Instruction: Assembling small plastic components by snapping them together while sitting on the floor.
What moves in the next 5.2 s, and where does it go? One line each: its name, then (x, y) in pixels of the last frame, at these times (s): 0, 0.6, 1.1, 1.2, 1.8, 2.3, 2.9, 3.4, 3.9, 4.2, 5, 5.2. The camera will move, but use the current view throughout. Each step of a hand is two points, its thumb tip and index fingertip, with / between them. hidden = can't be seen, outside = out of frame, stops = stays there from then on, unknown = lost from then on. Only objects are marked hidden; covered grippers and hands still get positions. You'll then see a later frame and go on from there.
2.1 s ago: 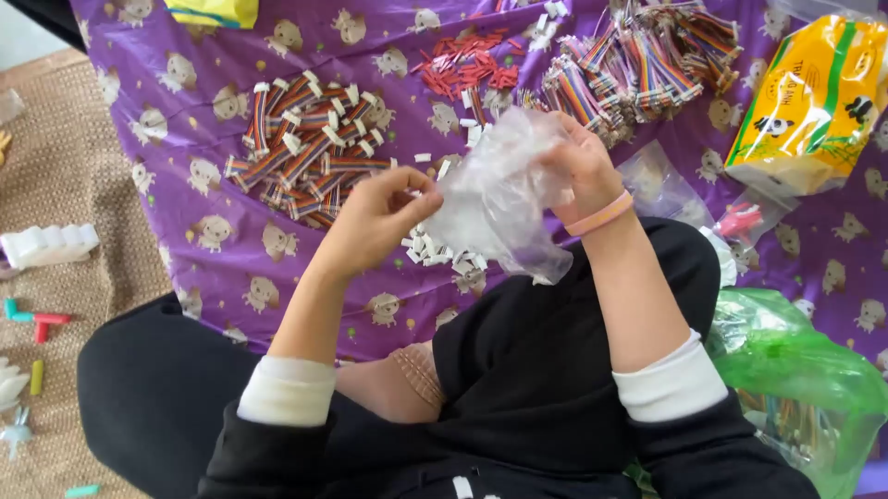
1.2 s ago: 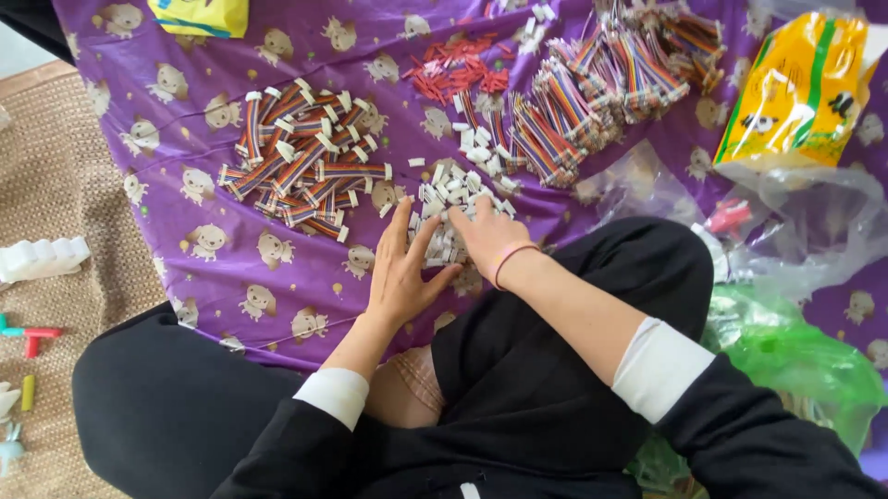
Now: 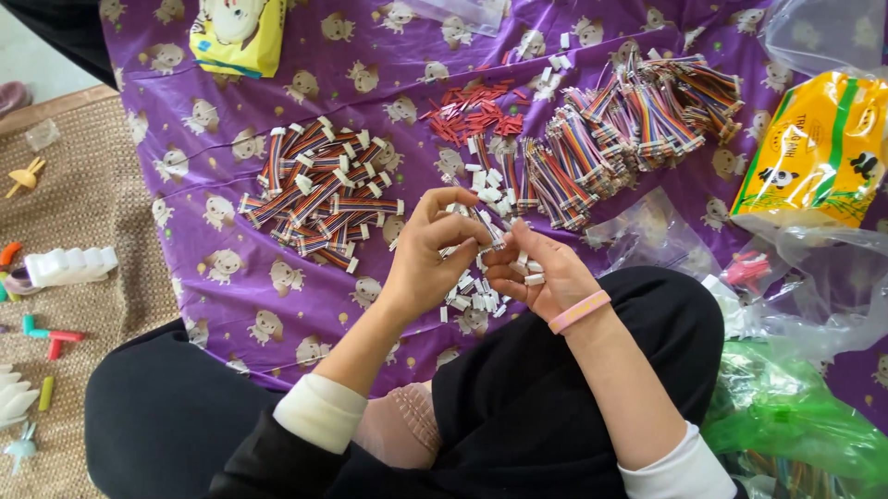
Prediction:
rainbow ribbon cable: (488, 229) (459, 220) (444, 234) (449, 231) (461, 302) (456, 312) (465, 270) (443, 275) (445, 279) (435, 286) (427, 293) (424, 292)
small white connector housing: hidden hidden hidden hidden hidden hidden hidden (481, 244) (462, 264) (461, 269) stops
left hand: (474, 242)/(489, 238) (477, 248)/(480, 236) (445, 226)/(461, 223) (467, 252)/(474, 248) (482, 268)/(495, 265) (487, 279)/(491, 300) (475, 270)/(483, 270) (445, 277)/(454, 282) (453, 285)/(465, 288) (444, 291)/(454, 292) (444, 289)/(450, 296) (438, 285)/(444, 295)
right hand: (523, 223)/(506, 245) (480, 261)/(473, 259) (465, 278)/(465, 284) (466, 280)/(468, 286) (480, 243)/(472, 250) (482, 249)/(474, 258) (479, 238)/(474, 247) (487, 241)/(466, 224) (478, 257)/(465, 251) (476, 270)/(463, 243) (473, 272)/(463, 256) (472, 273)/(463, 256)

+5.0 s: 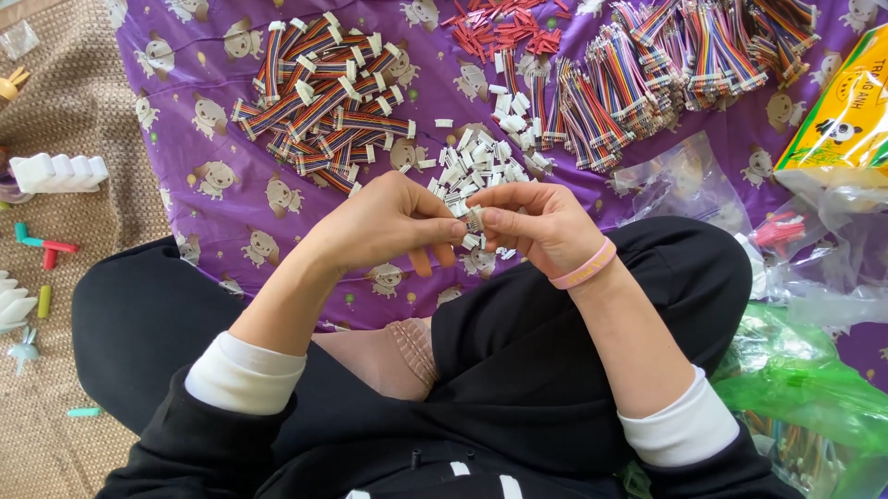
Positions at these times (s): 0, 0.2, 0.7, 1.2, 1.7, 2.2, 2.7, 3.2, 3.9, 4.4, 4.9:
rainbow ribbon cable: (437, 238) (434, 237) (416, 241) (447, 227) (435, 231) (436, 230) (464, 215) (465, 205) (459, 208) (464, 197) hidden
small white connector housing: (475, 216) (474, 217) (469, 223) (468, 220) (475, 213) (477, 215) (482, 207) (483, 203) (476, 211) (485, 200) hidden
left hand: (457, 234)/(462, 243) (450, 229)/(456, 242) (448, 234)/(451, 245) (451, 233)/(455, 250) (466, 222)/(466, 227) (451, 208)/(458, 218) (464, 214)/(476, 210) (464, 216)/(470, 229) (458, 220)/(465, 231) (469, 205)/(465, 210) (421, 129)/(416, 118)
right hand: (489, 218)/(478, 200) (488, 219)/(479, 200) (480, 228)/(473, 205) (475, 223)/(474, 205) (480, 219)/(479, 200) (483, 217)/(480, 199) (488, 209)/(487, 191) (487, 206)/(484, 189) (479, 220)/(478, 202) (485, 200)/(485, 184) (492, 179)/(486, 199)

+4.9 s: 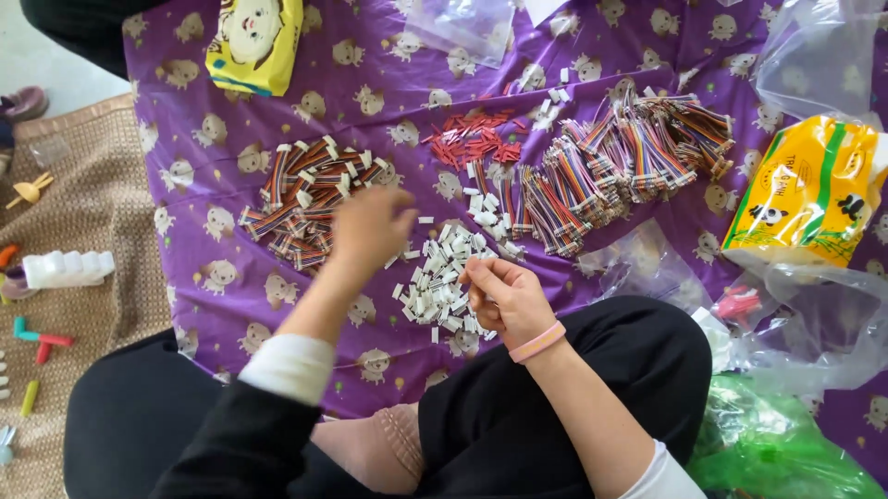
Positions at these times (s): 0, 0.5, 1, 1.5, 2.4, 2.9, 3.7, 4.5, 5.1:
rainbow ribbon cable: hidden hidden (509, 225) (458, 243) (458, 316) (453, 316) (474, 284) (466, 273) (451, 278)
left hand: (411, 215)/(408, 206) (550, 232)/(559, 219) (493, 254)/(491, 224) (462, 235)/(484, 238) (485, 287)/(497, 300) (485, 286)/(497, 295) (480, 287)/(490, 292) (468, 280)/(477, 283) (453, 285)/(463, 285)
right hand: (471, 260)/(467, 277) (554, 238)/(536, 253) (516, 253)/(510, 255) (472, 282)/(468, 287) (497, 263)/(483, 265) (485, 267)/(478, 272) (491, 252)/(484, 264) (491, 249)/(480, 266) (490, 284)/(468, 248)

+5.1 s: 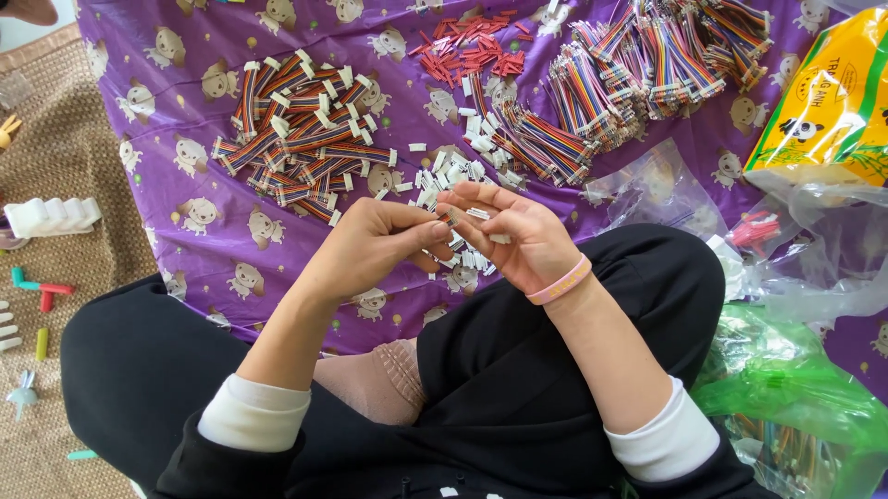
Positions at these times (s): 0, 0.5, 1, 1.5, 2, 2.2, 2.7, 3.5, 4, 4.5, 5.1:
rainbow ribbon cable: (441, 222) (438, 226) (454, 231) (440, 242) (420, 256) (417, 255) (438, 242) (439, 238) (444, 228) stops
small white connector housing: (455, 215) (456, 224) (471, 225) (461, 236) (457, 238) (455, 240) (458, 238) (457, 237) (461, 224) stops
left hand: (444, 230)/(456, 229) (443, 232)/(456, 230) (456, 241)/(470, 238) (441, 253)/(450, 258) (437, 253)/(443, 263) (433, 255)/(440, 264) (433, 253)/(437, 268) (439, 251)/(438, 264) (442, 234)/(458, 257) (432, 229)/(442, 244) (432, 231)/(435, 254)
right hand: (487, 227)/(461, 187) (462, 233)/(447, 212) (475, 227)/(472, 217) (473, 240)/(459, 220) (470, 243)/(458, 217) (466, 249)/(455, 222) (466, 244)/(458, 221) (464, 243)/(459, 222) (466, 227)/(463, 207) (459, 228)/(459, 209) (459, 230)/(457, 212)

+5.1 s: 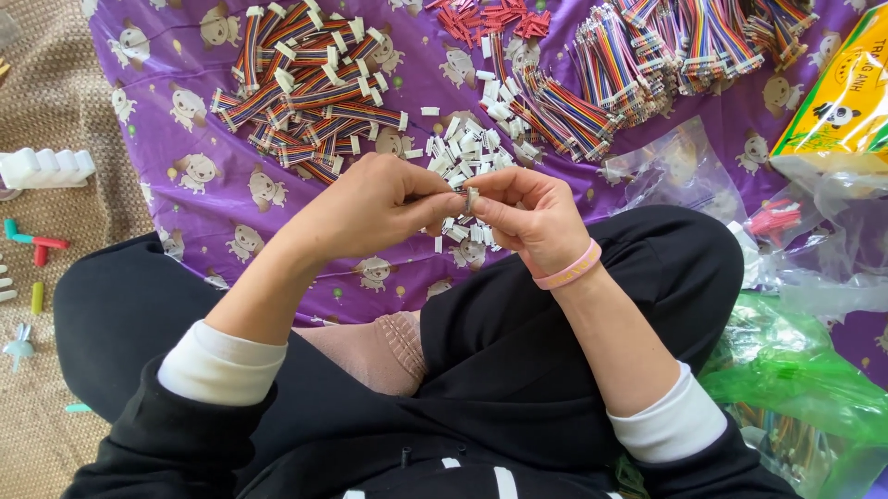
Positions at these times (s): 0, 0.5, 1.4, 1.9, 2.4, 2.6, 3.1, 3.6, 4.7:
rainbow ribbon cable: (452, 198) (450, 193) (453, 192) (448, 204) (447, 205) (450, 206) (450, 198) (396, 134) (383, 136)
small white connector housing: (472, 200) (473, 193) (471, 195) (465, 203) (465, 209) (467, 207) (470, 200) (421, 127) (414, 120)
left hand: (448, 203)/(449, 228) (444, 200)/(445, 223) (447, 207)/(449, 214) (442, 202)/(449, 216) (444, 211)/(450, 224) (446, 210)/(458, 222) (455, 205)/(448, 218) (405, 137)/(410, 134) (508, 128)/(534, 124)
right hand: (474, 204)/(473, 185) (476, 198)/(474, 176) (472, 198)/(472, 181) (466, 210)/(465, 191) (466, 213)/(467, 193) (468, 210)/(469, 193) (474, 203)/(471, 186) (471, 196)/(467, 196) (539, 148)/(532, 160)

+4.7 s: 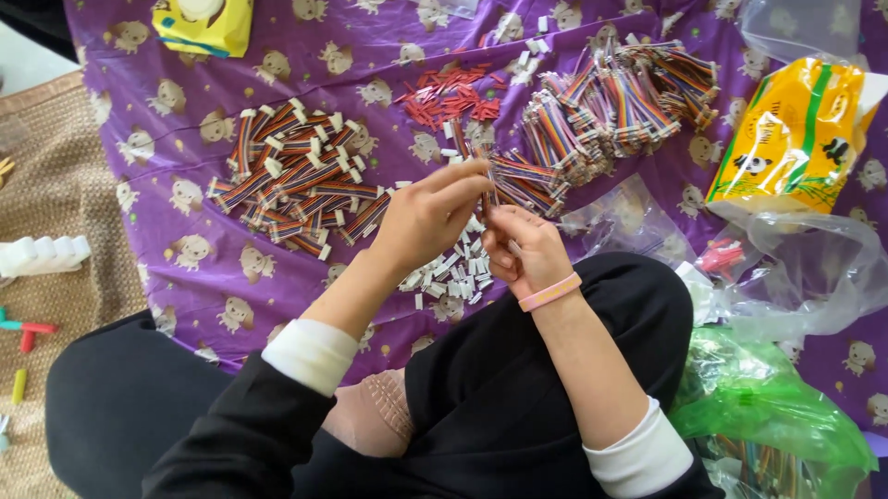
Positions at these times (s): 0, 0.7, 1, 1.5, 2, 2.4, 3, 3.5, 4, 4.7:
rainbow ribbon cable: (486, 187) (415, 243) (434, 293) (453, 249) (440, 229) (439, 235) (436, 246) (429, 252) stops
small white connector housing: hidden hidden hidden hidden (458, 219) (458, 226) (454, 242) (454, 243) (452, 241) (445, 249)
left hand: (470, 193)/(491, 188) (407, 210)/(428, 211) (459, 258)/(465, 269) (458, 243)/(466, 245) (442, 236)/(454, 229) (436, 243)/(449, 235) (433, 253)/(446, 251) (429, 261)/(435, 264) (426, 259)/(432, 265) (421, 263)/(424, 272)
right hand: (498, 207)/(494, 217) (423, 282)/(417, 288) (456, 231)/(450, 239) (462, 212)/(457, 215) (455, 234)/(449, 197) (465, 227)/(457, 212) (466, 248)/(452, 229) (467, 239)/(453, 227) (463, 240)/(450, 223) (455, 250)/(448, 234)

